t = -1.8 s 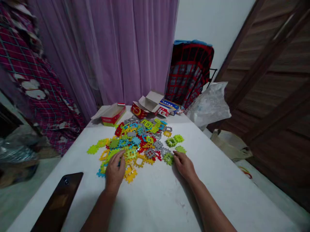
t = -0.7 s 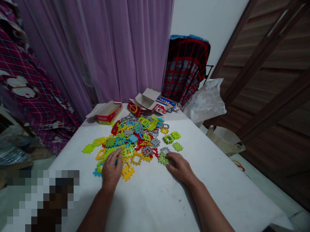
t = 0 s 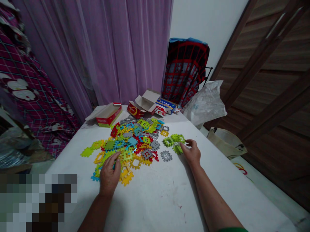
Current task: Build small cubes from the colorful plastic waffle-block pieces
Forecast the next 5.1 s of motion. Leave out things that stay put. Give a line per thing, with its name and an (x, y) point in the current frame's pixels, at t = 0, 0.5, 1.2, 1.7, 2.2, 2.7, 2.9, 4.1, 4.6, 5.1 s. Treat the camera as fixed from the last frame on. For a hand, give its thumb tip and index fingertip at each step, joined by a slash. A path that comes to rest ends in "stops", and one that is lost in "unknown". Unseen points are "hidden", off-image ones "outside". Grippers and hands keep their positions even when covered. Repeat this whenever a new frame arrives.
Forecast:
green waffle-block piece: (181, 142) (170, 139) (169, 140) (168, 144) stops
blue cardboard box: (166, 105) (166, 105) (166, 105) (166, 105) (166, 105) (166, 105) (166, 105) (166, 107) (166, 106) (179, 113)
left hand: (118, 160)/(121, 153) (120, 159)/(122, 153) (120, 159)/(122, 152) (120, 159)/(122, 153) (118, 163)/(120, 156) (116, 169)/(119, 162) (114, 172)/(118, 164) unknown
right hand: (181, 142)/(186, 141) (169, 144)/(174, 140) (169, 145)/(174, 140) (174, 143)/(175, 140) (178, 146)/(179, 142) (177, 149)/(179, 143) (177, 150)/(179, 144) (172, 108)/(172, 105) (172, 107)/(172, 107) (176, 120)/(175, 121)

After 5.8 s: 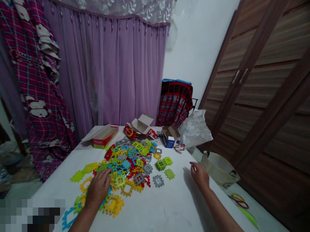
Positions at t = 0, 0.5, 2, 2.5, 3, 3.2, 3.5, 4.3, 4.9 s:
left hand: (109, 175)/(112, 170) (102, 188)/(109, 179) (93, 198)/(102, 186) (94, 203)/(104, 190) (89, 206)/(99, 190) (92, 204)/(103, 190) (93, 204)/(104, 191) stops
right hand: (191, 165)/(187, 163) (184, 178)/(182, 174) (176, 175)/(174, 171) (176, 177)/(177, 172) unknown

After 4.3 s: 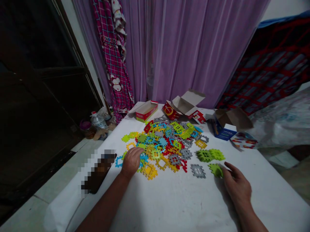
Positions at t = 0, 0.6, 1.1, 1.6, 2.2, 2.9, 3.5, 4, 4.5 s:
left hand: (138, 155)/(145, 150) (139, 154)/(145, 150) (139, 154)/(146, 151) (137, 154)/(143, 150) (137, 155)/(144, 151) (132, 155)/(139, 150) stops

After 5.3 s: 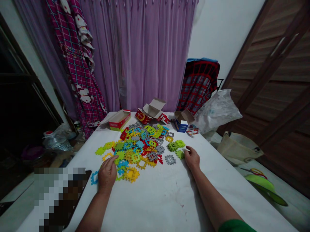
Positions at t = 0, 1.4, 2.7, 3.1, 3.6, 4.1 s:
gray waffle-block piece with window holes: (152, 157) (152, 157) (152, 157) (152, 157) (151, 146) (169, 147)
left hand: (112, 162)/(118, 156) (113, 158)/(119, 153) (129, 165)/(131, 159) (135, 160)/(137, 155) stops
right hand: (186, 150)/(185, 147) (181, 144)/(182, 141) (160, 152)/(158, 150) (159, 152)/(157, 148) (152, 151)/(151, 149) (171, 151)/(170, 149)

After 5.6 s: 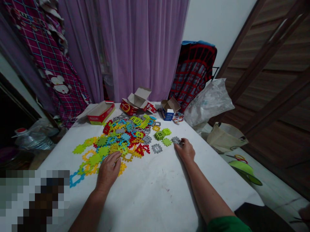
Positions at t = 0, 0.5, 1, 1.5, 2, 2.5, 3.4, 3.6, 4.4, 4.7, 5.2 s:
gray waffle-block piece: (156, 148) (156, 148) (156, 148) (156, 148) (156, 148) (158, 152) (161, 153) (161, 152) (177, 139) stops
right hand: (176, 144)/(180, 140) (173, 143)/(175, 139) (166, 146)/(168, 143) (163, 148)/(165, 146) (158, 149)/(158, 150) (162, 152)/(162, 150) (161, 158)/(166, 150) (160, 158)/(166, 151) (177, 143)/(182, 141) (175, 142)/(179, 140) (175, 143)/(180, 141)

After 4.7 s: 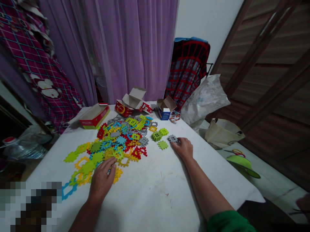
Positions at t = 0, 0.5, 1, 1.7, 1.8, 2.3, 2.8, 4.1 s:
gray waffle-block piece: (144, 141) (144, 141) (144, 141) (143, 142) (144, 142) (148, 146) (153, 149) (169, 147)
right hand: (173, 142)/(177, 139) (173, 143)/(178, 140) (172, 143)/(177, 140) (143, 146)/(145, 143) (142, 146)/(145, 144) (151, 146)/(152, 150) (152, 154)/(158, 152) (169, 151)/(172, 147)

